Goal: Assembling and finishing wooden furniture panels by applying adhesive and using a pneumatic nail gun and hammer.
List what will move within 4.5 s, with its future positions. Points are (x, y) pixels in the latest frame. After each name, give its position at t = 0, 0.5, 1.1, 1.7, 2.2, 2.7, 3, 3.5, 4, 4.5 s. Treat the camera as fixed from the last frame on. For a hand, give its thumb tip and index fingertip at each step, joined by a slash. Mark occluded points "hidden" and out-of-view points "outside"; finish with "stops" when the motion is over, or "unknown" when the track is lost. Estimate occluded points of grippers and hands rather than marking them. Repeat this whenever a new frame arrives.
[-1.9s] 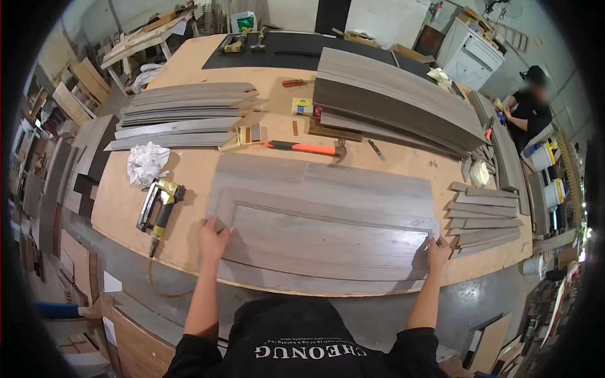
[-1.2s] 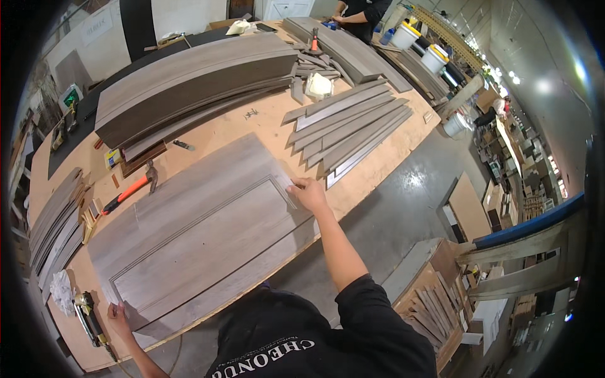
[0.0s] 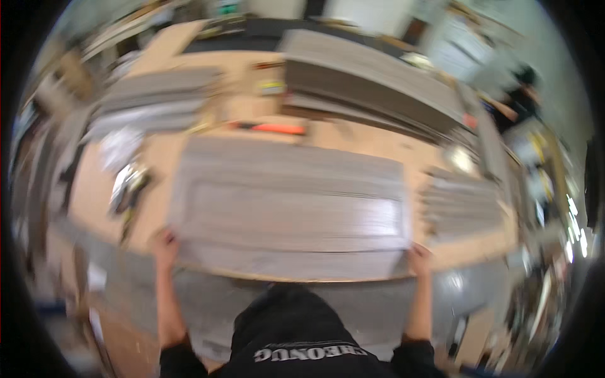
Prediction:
long grey mitred trim strip: hidden hidden hidden (447, 210) (445, 230) (461, 244) (459, 249) (458, 256) (454, 251) (454, 251)
long grey mitred trim strip: hidden hidden hidden (451, 204) (449, 224) (466, 234) (462, 237) stops
left hand: (173, 241)/(172, 235) (226, 219)/(224, 201) (422, 223)/(428, 200) (433, 219)/(434, 208) (455, 267)/(448, 261) (445, 242)/(447, 228) (449, 261)/(456, 244) (451, 265)/(455, 249) (451, 246)/(451, 229) (444, 212)/(441, 193)
right hand: (409, 249)/(407, 245) (401, 271)/(408, 260) (435, 304)/(437, 299) (486, 239)/(495, 236) (490, 210)/(497, 207) (482, 239)/(486, 219) (481, 244)/(484, 230) (481, 249)/(483, 236) (487, 233)/(490, 217) (468, 208)/(471, 189)

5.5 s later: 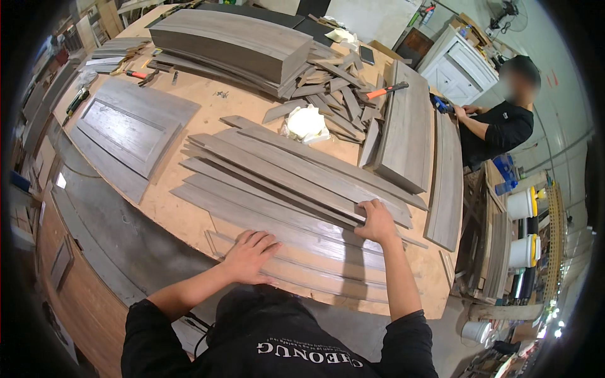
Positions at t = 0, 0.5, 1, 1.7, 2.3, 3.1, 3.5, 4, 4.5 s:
bundle of grey mitred strips: (293, 184) (311, 185) (311, 196) (308, 208) (328, 211) outside outside hidden hidden
long grey mitred trim strip: (307, 287) (328, 279) stops
left hand: (273, 280)/(280, 244) (278, 194)/(290, 144) (265, 172)/(264, 147) (245, 184)/(257, 169) (210, 200)/(226, 179) (203, 376)/outside outside (179, 354)/(200, 362) (212, 325)/(231, 319)
right hand: (360, 229)/(363, 206) (356, 227)/(363, 203) (281, 202)/(252, 205) (286, 202)/(266, 193) (225, 192)/(217, 188) outside/(217, 371) outside/(166, 377) outside outside

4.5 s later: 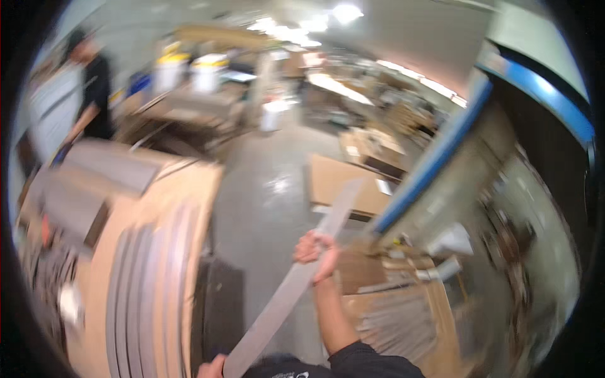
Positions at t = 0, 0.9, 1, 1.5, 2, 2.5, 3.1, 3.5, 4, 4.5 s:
long grey mitred trim strip: (293, 283) (177, 268) (179, 272) (183, 279) (178, 279) (177, 274) (179, 268) (182, 272) (181, 268) (190, 262)
long grey mitred trim strip: (115, 293) (111, 288) (106, 287) (95, 286) stops
long grey mitred trim strip: (127, 293) (127, 293) (127, 293) (127, 307) (116, 307) (116, 301) (110, 297) stops
long grey mitred trim strip: (138, 293) (138, 293) (138, 293) (138, 293) (138, 293) (138, 293) (140, 301) (137, 297) (125, 301) (121, 299)
left hand: (244, 376)/(234, 361) (111, 329)/(102, 320) (103, 324)/(97, 314) (131, 340)/(118, 334) (110, 328)/(106, 328) (115, 323)/(102, 318) (149, 344)/(131, 336) (136, 346)/(124, 331) (133, 333)/(116, 319) (159, 339)/(142, 324)
right hand: (321, 237)/(319, 242) (174, 226)/(171, 230) (176, 226)/(173, 230) (179, 229)/(175, 233) (171, 232)/(168, 235) (172, 231)/(169, 233) (178, 229)/(175, 232) (182, 230)/(179, 233) (182, 230)/(179, 233) (194, 222)/(191, 225)

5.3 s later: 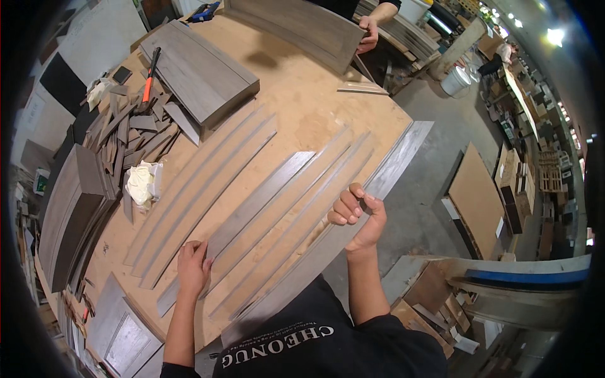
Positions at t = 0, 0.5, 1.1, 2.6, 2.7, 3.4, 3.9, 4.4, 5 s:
long grey mitred trim strip: (336, 238) (335, 238) (338, 237) (355, 304) (354, 297) (376, 278) (339, 295) (296, 312) (261, 247)
long grey mitred trim strip: (277, 224) (277, 224) (271, 218) (240, 237) stops
long grey mitred trim strip: (236, 224) (226, 218) stops
left hand: (210, 261)/(204, 243) (206, 257)/(202, 237) (234, 261)/(231, 243) (160, 260)/(151, 249) (161, 262)/(152, 252) (162, 259)/(150, 246) (168, 300)/(154, 271) (215, 323)/(204, 301) (213, 308)/(209, 287)
right hand: (370, 195)/(364, 196) (369, 196)/(362, 199) (373, 195)/(366, 196) (430, 258)/(423, 258) (430, 253)/(423, 254) (440, 229)/(434, 230) (413, 242)/(405, 244) (376, 252)/(347, 258) (290, 235)/(297, 222)

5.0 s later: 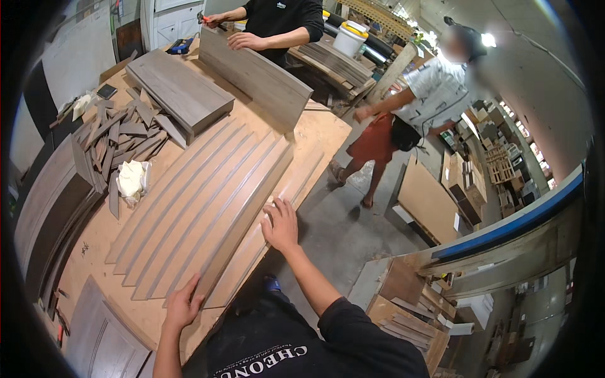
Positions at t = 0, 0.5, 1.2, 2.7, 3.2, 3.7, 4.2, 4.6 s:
plastic bag of cream glue: (130, 180) (130, 180) (130, 180) (153, 179) (185, 265) (215, 221) (230, 197) (262, 191)
long grey mitred trim strip: (260, 236) (259, 235) (256, 240) (263, 219) stops
left hand: (201, 297)/(196, 273) (220, 287)/(214, 272) (229, 307)/(212, 287) (163, 204)/(159, 200) (158, 271)/(172, 246) (195, 224)/(217, 204) (217, 181)/(233, 164) (251, 164)/(263, 163)
right hand: (265, 220)/(270, 208) (271, 226)/(274, 207) (260, 242)/(261, 221) (185, 210)/(195, 179) (177, 269)/(181, 240) (253, 208)/(269, 174) (307, 145)/(311, 135) (309, 139)/(312, 132)

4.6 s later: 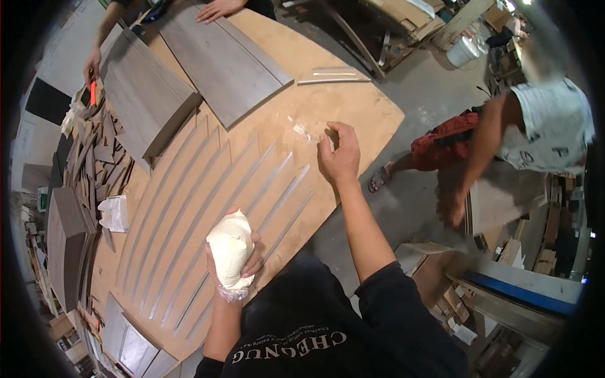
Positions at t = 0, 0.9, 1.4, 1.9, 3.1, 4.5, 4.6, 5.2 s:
plastic bag of cream glue: (232, 250) (274, 191) (270, 193) (249, 235) (271, 202) (251, 234) (243, 243) (212, 294)
left hand: (198, 243)/(232, 209) (272, 190)/(249, 169) (267, 192)/(250, 171) (222, 220)/(239, 209) (263, 190)/(245, 177) (243, 226)/(228, 213) (237, 237)/(222, 225) (211, 289)/(195, 278)
right hand: (325, 138)/(331, 126) (318, 141)/(327, 128) (315, 139)/(324, 127) (309, 214)/(307, 198) (325, 131)/(326, 131) (324, 145)/(324, 139) (323, 154)/(322, 145) (330, 153)/(328, 144)

